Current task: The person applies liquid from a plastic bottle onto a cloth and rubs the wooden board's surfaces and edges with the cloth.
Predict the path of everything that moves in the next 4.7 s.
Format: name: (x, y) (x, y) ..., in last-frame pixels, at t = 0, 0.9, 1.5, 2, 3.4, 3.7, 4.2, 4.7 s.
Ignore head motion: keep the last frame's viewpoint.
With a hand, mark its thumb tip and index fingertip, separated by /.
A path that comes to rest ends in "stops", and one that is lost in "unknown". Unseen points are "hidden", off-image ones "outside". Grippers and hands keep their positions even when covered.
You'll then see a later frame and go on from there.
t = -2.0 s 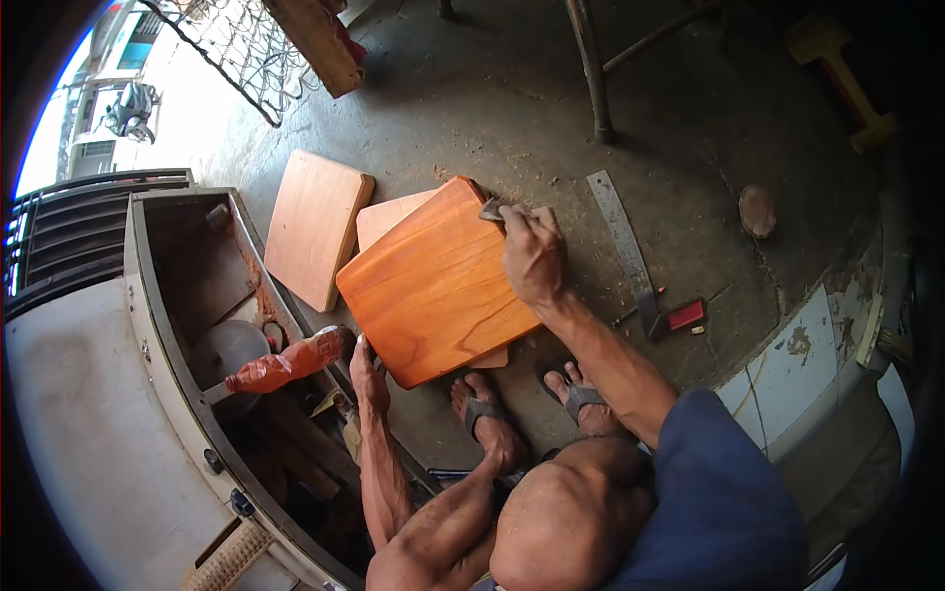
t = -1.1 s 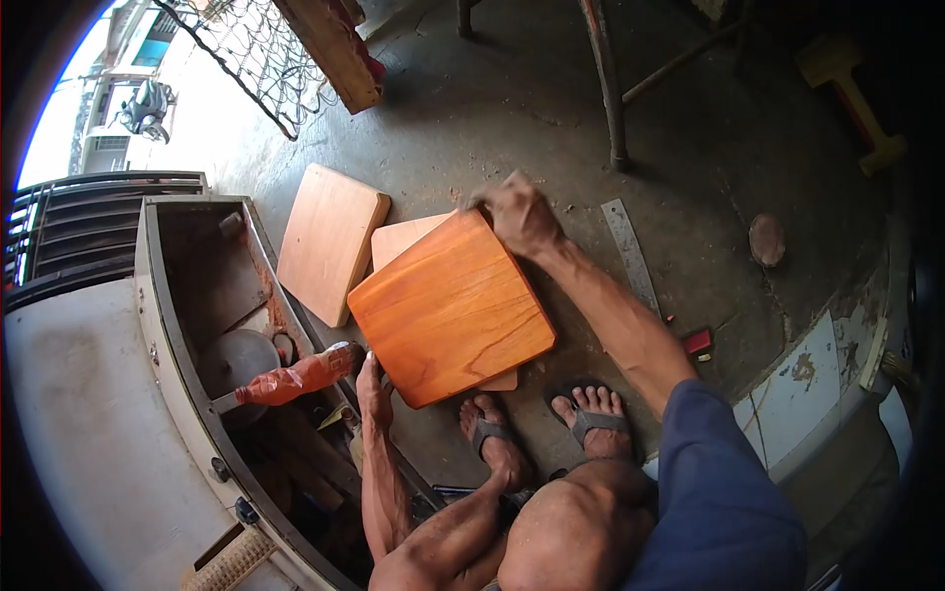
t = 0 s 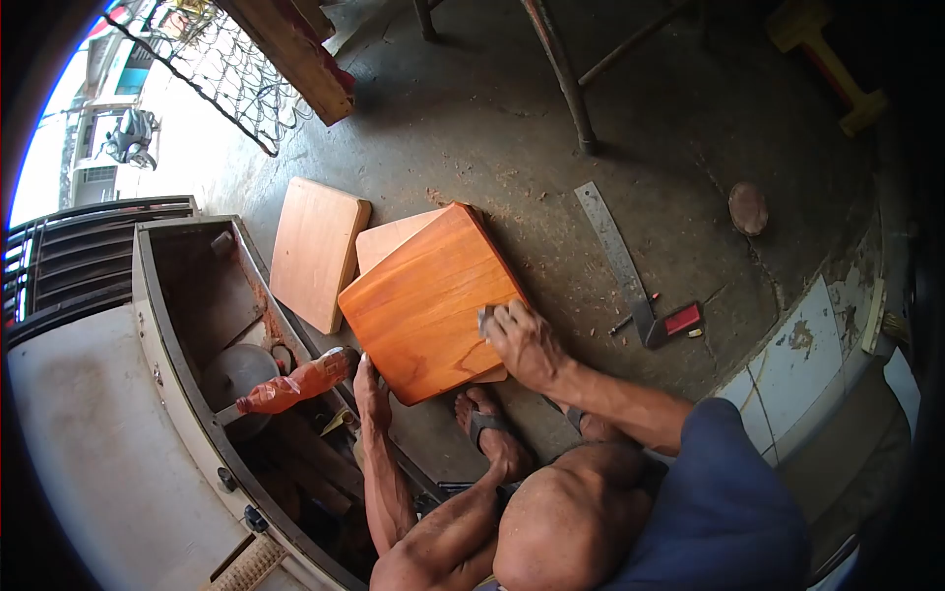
orange stained wooden board: (434, 303) (430, 304) (435, 305) (431, 309) (427, 283) stops
small dark folded cloth: (486, 318) (487, 287) (442, 348) (445, 368) (477, 294) (424, 367) (427, 400) (440, 273)
left hand: (362, 354)/(375, 342) (361, 353)/(376, 338) (367, 368)/(386, 353) (373, 396)/(392, 374) (379, 389)/(409, 366) (376, 388)/(411, 366) (379, 392)/(414, 369) (382, 393)/(425, 367)
right hand: (498, 331)/(488, 329) (504, 302)/(499, 286) (468, 352)/(455, 342) (467, 380)/(453, 370) (505, 306)/(483, 293) (458, 362)/(431, 360) (459, 394)/(435, 392) (459, 274)/(436, 269)

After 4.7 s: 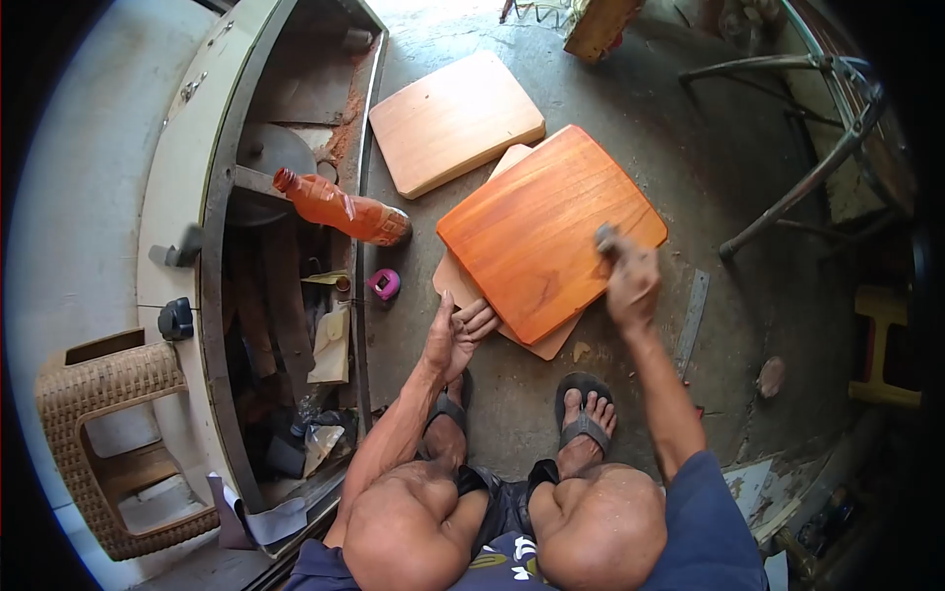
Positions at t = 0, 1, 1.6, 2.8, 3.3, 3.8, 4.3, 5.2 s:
small dark folded cloth: (607, 239) (590, 311) (587, 315) (614, 292) (667, 330) (688, 342) (673, 333) (670, 247)
orange plastic bottle: (343, 210) (371, 210) (481, 319) (494, 297) (422, 219) (379, 148) (363, 184) (357, 186)
left hand: (443, 290)/(487, 298) (388, 241)/(337, 208) (464, 350)/(465, 296) (487, 333)/(477, 272) (499, 296)/(482, 208) (425, 161)/(403, 137) (405, 184)/(397, 181) (431, 204)/(454, 216)
right hand: (619, 253)/(611, 234) (592, 327)/(598, 287) (590, 338)/(597, 305) (614, 321)/(607, 286) (673, 346)/(671, 321) (692, 358)/(692, 340) (677, 346)/(677, 330) (670, 258)/(677, 243)

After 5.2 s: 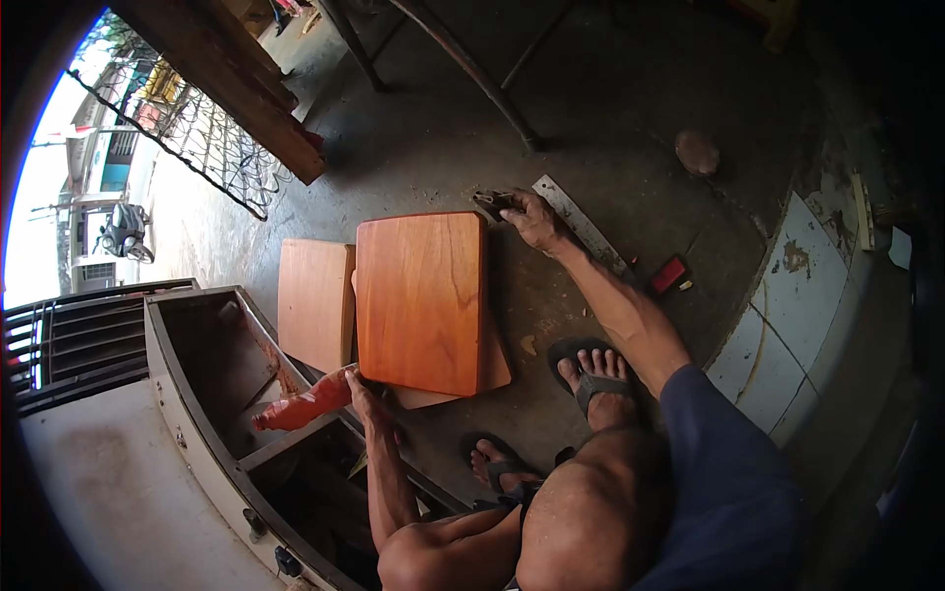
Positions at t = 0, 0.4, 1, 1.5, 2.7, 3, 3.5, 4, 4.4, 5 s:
small dark folded cloth: (493, 204) (494, 235) (493, 214) (493, 261) (523, 338) (488, 259) (526, 306) (528, 334) (554, 285) (508, 256)
orange plastic bottle: (309, 403) (309, 403) (309, 403) (309, 403) (309, 403) (309, 403) (309, 403) (309, 403) (309, 403) (307, 334)
left hand: (347, 372)/(367, 362) (348, 375)/(369, 365) (347, 383)/(372, 373) (351, 379)/(372, 367) (376, 380)/(401, 361) (378, 385)/(401, 366) (385, 384)/(403, 366) (390, 386)/(407, 368) (375, 388)/(378, 386) (327, 337)/(301, 347)
right hand: (502, 211)/(495, 193) (505, 238)/(486, 229) (502, 223)/(488, 205) (498, 261)/(488, 248) (528, 330)/(523, 323) (500, 263)/(488, 253) (531, 314)/(526, 303) (543, 336)/(530, 325) (562, 299)/(553, 284) (520, 272)/(512, 256)

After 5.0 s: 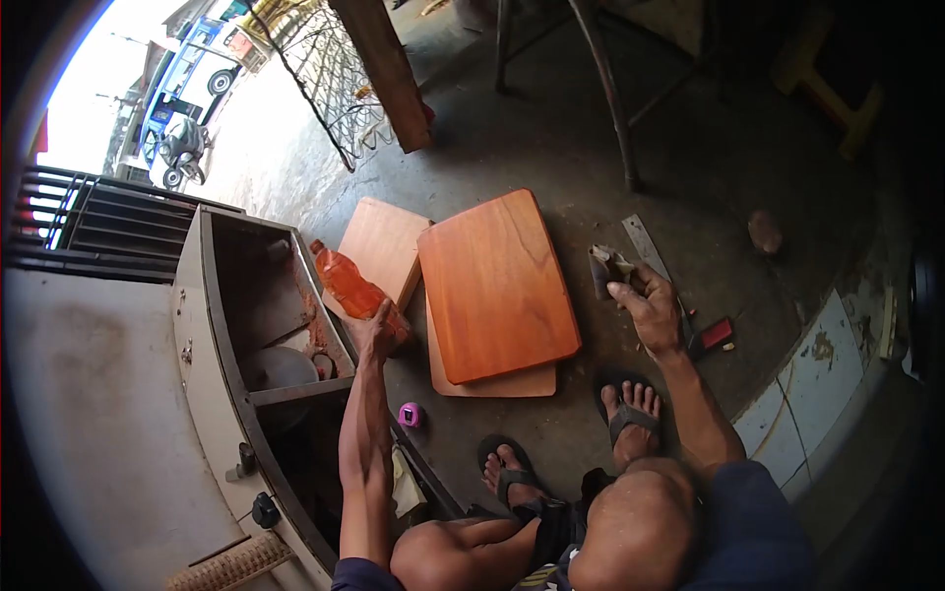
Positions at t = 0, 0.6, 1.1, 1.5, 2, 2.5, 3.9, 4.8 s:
small dark folded cloth: (607, 270) (502, 237) (531, 246) (550, 244) (546, 234) (561, 196) (607, 320) (591, 260)
orange plastic bottle: (359, 294) (428, 313) (439, 330) (451, 328) (479, 317) (388, 360) (397, 368) (440, 364)
left hand: (386, 301)/(352, 303) (426, 352)/(390, 320) (427, 357)/(408, 311) (424, 355)/(425, 310) (475, 358)/(436, 317) (431, 366)/(394, 349) (438, 374)/(406, 358) (488, 381)/(460, 359)
right hand: (614, 287)/(609, 271) (522, 253)/(511, 224) (549, 263)/(536, 239) (567, 265)/(555, 238) (572, 246)/(551, 226) (560, 207)/(555, 195) (613, 331)/(613, 314) (600, 276)/(597, 262)

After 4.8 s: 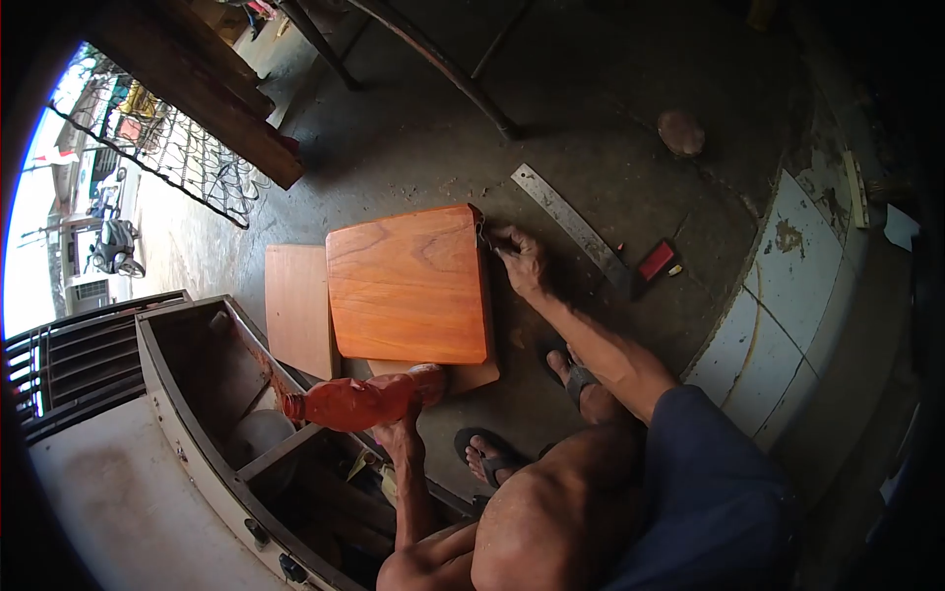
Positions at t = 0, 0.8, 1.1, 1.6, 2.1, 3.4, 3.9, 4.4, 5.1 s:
small dark folded cloth: (486, 233) (491, 210) (506, 300) (475, 294) (518, 290) (490, 204) (491, 224) (490, 222) (475, 208)
orange plastic bottle: (363, 399) (362, 396) (399, 366) (456, 361) (439, 379) (401, 402) stops
left hand: (418, 396)/(388, 381) (417, 394)/(389, 378) (437, 385)/(398, 366) (451, 397)/(413, 365) (420, 413)/(405, 365) (454, 399)/(407, 375) (457, 396)/(408, 367) stops
right hand: (500, 246)/(493, 233) (495, 222)/(491, 208) (517, 311)/(509, 299) (510, 309)/(488, 282) (540, 307)/(528, 285) (495, 216)/(488, 201) (505, 234)/(493, 216) (505, 229)/(494, 218) (487, 218)/(483, 208)

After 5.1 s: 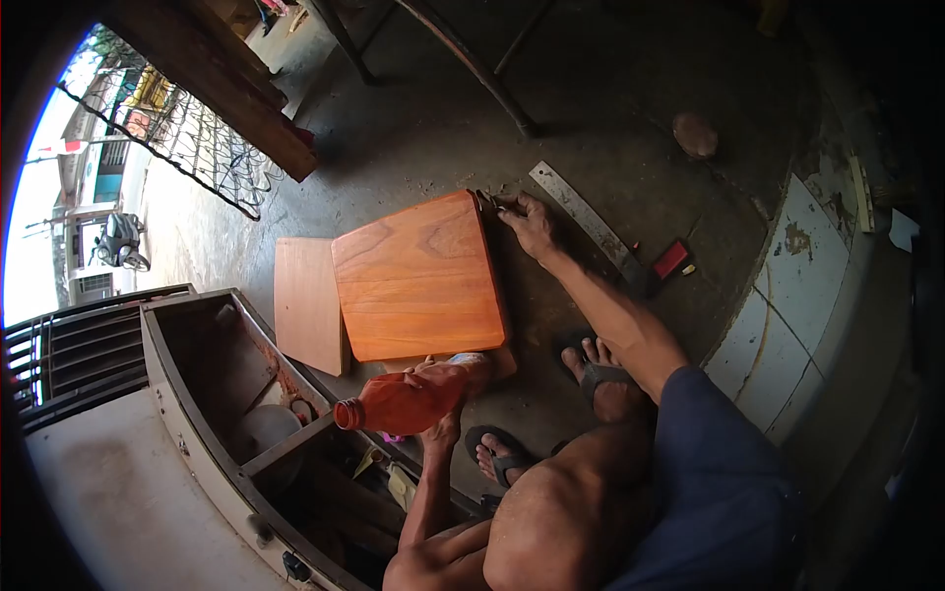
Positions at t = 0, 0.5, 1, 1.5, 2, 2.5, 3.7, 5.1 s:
small dark folded cloth: (493, 204) (520, 283) (455, 302) (528, 293) (495, 297) (519, 258) (509, 266) (499, 242)
orange plastic bottle: (412, 397) (453, 356) (455, 364) (462, 381) (483, 358) (431, 385) (411, 393) (422, 386)
left hand: (467, 389)/(428, 362) (472, 382)/(426, 360) (454, 402)/(416, 374) (438, 424)/(424, 373) (478, 396)/(440, 360) (467, 392)/(422, 368) (468, 380)/(442, 363) (467, 376)/(437, 352)
right hand: (505, 214)/(501, 204) (539, 297)/(526, 277) (496, 315)/(465, 292) (553, 307)/(539, 285) (537, 312)/(516, 281) (530, 261)/(519, 251) (524, 277)/(517, 262) (510, 255)/(507, 246)

